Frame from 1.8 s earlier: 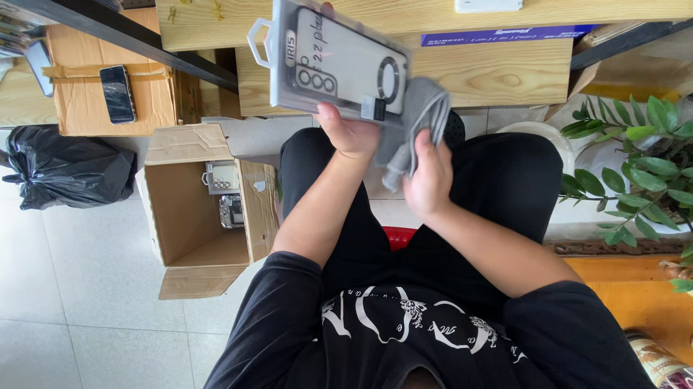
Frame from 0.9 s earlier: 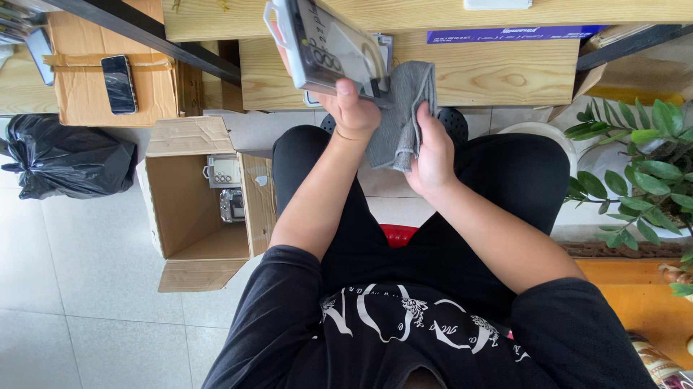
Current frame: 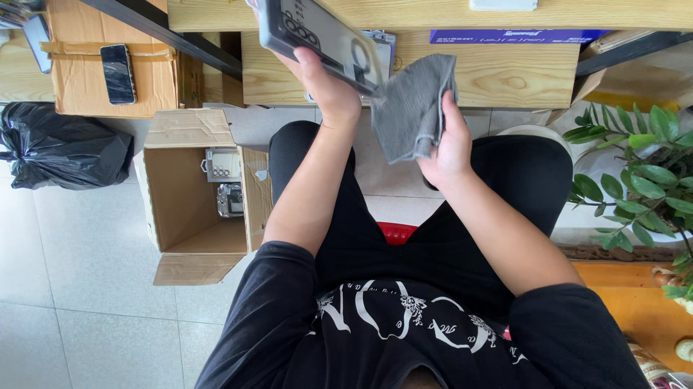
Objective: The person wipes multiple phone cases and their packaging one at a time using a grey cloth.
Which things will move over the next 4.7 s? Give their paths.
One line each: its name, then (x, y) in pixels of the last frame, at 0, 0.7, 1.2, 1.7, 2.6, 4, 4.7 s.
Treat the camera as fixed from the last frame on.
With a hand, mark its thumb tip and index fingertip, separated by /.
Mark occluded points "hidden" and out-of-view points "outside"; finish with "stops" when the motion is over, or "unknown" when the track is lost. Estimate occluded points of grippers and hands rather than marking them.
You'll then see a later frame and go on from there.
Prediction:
phone case in clear IRIS package: (323, 43) (322, 41) (412, 56) (403, 48) (383, 37) (409, 114) (417, 138)
grey cloth: (413, 108) (398, 121) (492, 13) (451, 20) (441, 19) (479, 32) (469, 70)
left hand: (298, 55)/(261, 15) (293, 39)/(263, 15) (435, 113)/(400, 10) (432, 93)/(390, 1) (403, 68)/(380, 2) (390, 102)/(426, 77) (379, 127)/(403, 120)
right hand: (447, 94)/(420, 86) (423, 113)/(405, 109) (520, 22)/(504, 57) (465, 37)/(444, 19) (444, 45)/(430, 19) (523, 29)/(500, 18) (504, 87)/(467, 94)

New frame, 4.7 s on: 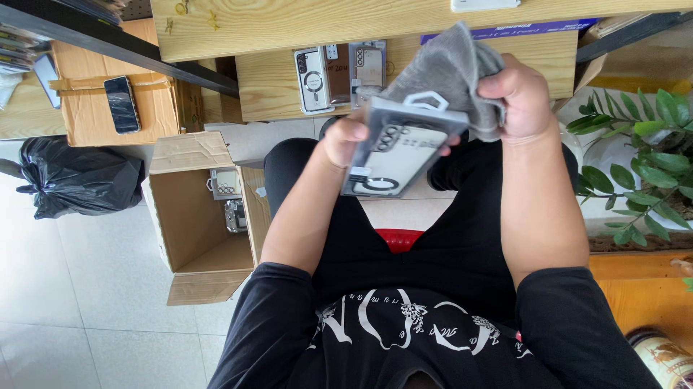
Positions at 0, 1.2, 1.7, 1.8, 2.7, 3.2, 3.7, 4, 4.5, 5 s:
phone case in clear IRIS package: (403, 146) (393, 105) (391, 92) (389, 93) (366, 85) (377, 115) (370, 113) (368, 91) (334, 72) (383, 110)
grey cloth: (449, 73) (457, 32) (429, 32) (425, 33) (456, 31) (398, 58) (383, 76) (373, 117) (364, 143) (380, 63)
left hand: (364, 138)/(387, 129) (353, 52)/(382, 56) (397, 74)/(353, 33) (414, 82)/(360, 26) (328, 65)/(368, 51) (345, 63)/(390, 37) (333, 62)/(383, 46) (306, 54)/(367, 26) (265, 42)/(339, 4) (351, 63)/(393, 54)
right hand: (486, 88)/(451, 97) (464, 53)/(464, 55) (416, 59)/(410, 50) (421, 69)/(418, 71) (458, 56)/(456, 67) (358, 144)/(356, 53) (349, 128)/(346, 57) (338, 175)/(339, 107) (358, 179)/(344, 148) (346, 123)/(340, 62)

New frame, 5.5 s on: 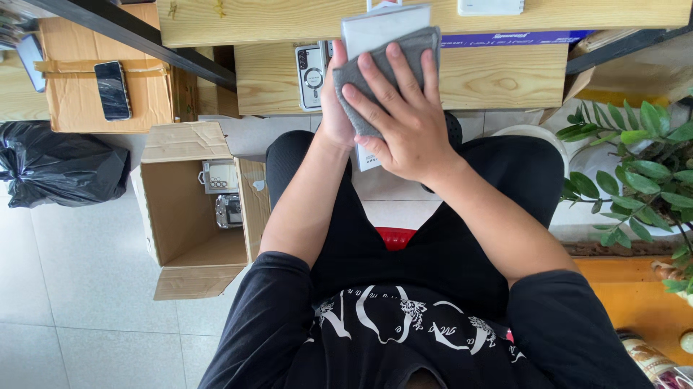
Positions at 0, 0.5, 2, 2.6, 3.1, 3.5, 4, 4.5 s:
phone case in clear IRIS package: (388, 81) (357, 67) (392, 80) (318, 59) (316, 55) (324, 56) (398, 110) (326, 59)
grey cloth: (384, 81) (374, 136) (447, 69) (389, 107) (359, 141) (392, 112) (414, 72) (383, 122)
left hand: (335, 42)/(398, 35) (298, 31)/(371, 4) (350, 63)/(387, 12) (245, 64)/(303, 0) (244, 52)/outside (253, 43)/(312, 3) (387, 60)/(425, 58) (261, 37)/(318, 5)
right hand: (356, 141)/(343, 87) (385, 160)/(363, 125) (472, 92)/(459, 21) (387, 115)/(384, 76) (349, 180)/(334, 142) (399, 114)/(390, 82) (398, 119)/(393, 54) (393, 141)/(376, 107)

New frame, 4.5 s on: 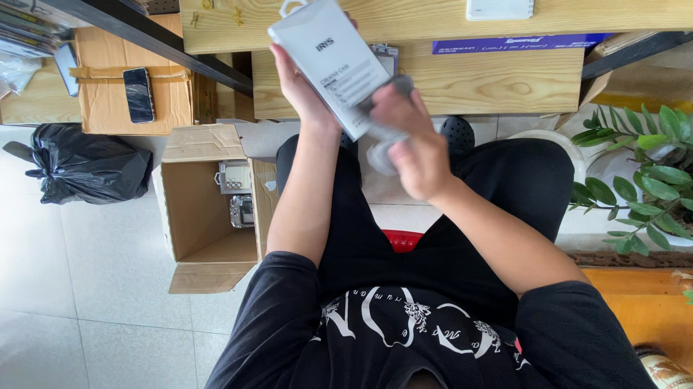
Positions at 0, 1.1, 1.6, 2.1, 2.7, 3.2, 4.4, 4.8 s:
phone case in clear IRIS package: (334, 65) (355, 71) (364, 64) (402, 75) (420, 78) (358, 55) (370, 51) (406, 93)
grey cloth: (387, 124) (406, 111) (421, 82) (442, 80) (465, 62) (423, 108) (374, 137) (409, 80)
left hand: (272, 45)/(327, 15) (352, 133)/(315, 58) (365, 44)/(322, 6) (360, 40)/(384, 35) (369, 46)/(409, 44) (304, 41)/outside (340, 53)/(358, 12) (407, 74)/(404, 28)
right hand: (396, 143)/(380, 111) (435, 91)/(404, 82) (450, 84)/(424, 98) (433, 87)/(430, 67) (454, 68)/(467, 34) (427, 90)/(419, 63) (378, 145)/(375, 106) (409, 88)/(413, 45)

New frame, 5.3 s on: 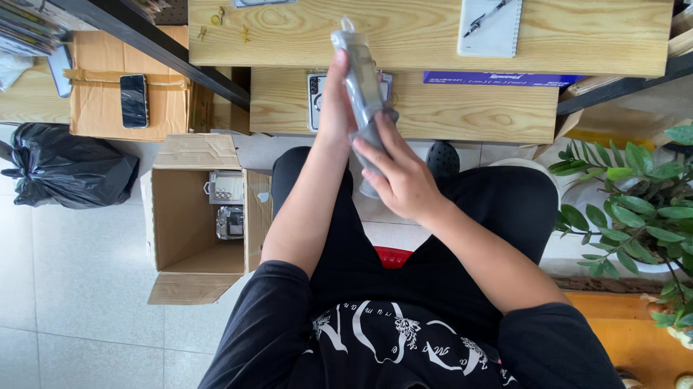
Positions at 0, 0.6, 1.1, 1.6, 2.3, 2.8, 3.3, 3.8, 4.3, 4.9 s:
phone case in clear IRIS package: (364, 92) (400, 127) (351, 84) (344, 80) (379, 105) (383, 86) (409, 46) (415, 30) stops
grey cloth: (374, 146) (416, 84) (371, 135) (430, 131) (428, 136) (441, 157) (424, 107) (414, 99) (428, 90) (406, 79)
left hand: (338, 53)/(372, 68) (380, 89)/(413, 72) (294, 53)/(365, 26) (285, 49)/(359, 16) (327, 65)/(378, 59) (345, 42)/(388, 46) (403, 71)/(378, 60) (397, 66)/(383, 58) (421, 82)/(416, 87) (380, 61)/(378, 62)
right hand: (365, 167)/(357, 141) (375, 133)/(387, 69) (371, 153)/(347, 145) (435, 122)/(437, 94) (424, 107)/(420, 100) (436, 134)/(420, 131) (433, 84)/(430, 89) (431, 80)/(430, 81) (448, 81)/(444, 70) (445, 80)/(442, 77)

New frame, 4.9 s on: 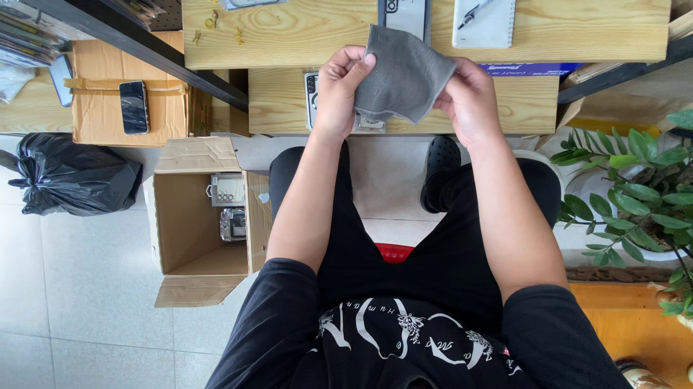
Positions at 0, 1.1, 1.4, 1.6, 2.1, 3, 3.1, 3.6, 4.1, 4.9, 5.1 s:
grey cloth: (398, 76) (405, 90) (405, 80) (406, 81) (428, 128) (405, 98) (403, 97) (424, 90) (417, 103) (411, 114) (400, 115)
left hand: (372, 58)/(369, 60) (389, 76)/(394, 56) (343, 53)/(340, 30) (341, 51)/(336, 32) (437, 130)/(420, 130) (407, 90)/(387, 87) (405, 89)/(378, 87) (398, 90)/(411, 83) (424, 113)/(415, 91) (415, 107)/(407, 109) (411, 104)/(406, 105)
right hand: (438, 75)/(435, 71) (422, 89)/(421, 94) (494, 43)/(450, 48) (470, 60)/(473, 66) (427, 110)/(431, 107) (445, 87)/(452, 81) (443, 88)/(444, 81) (456, 81)/(453, 77) (439, 91)/(436, 87) (430, 94)/(427, 84) (423, 100)/(424, 76)

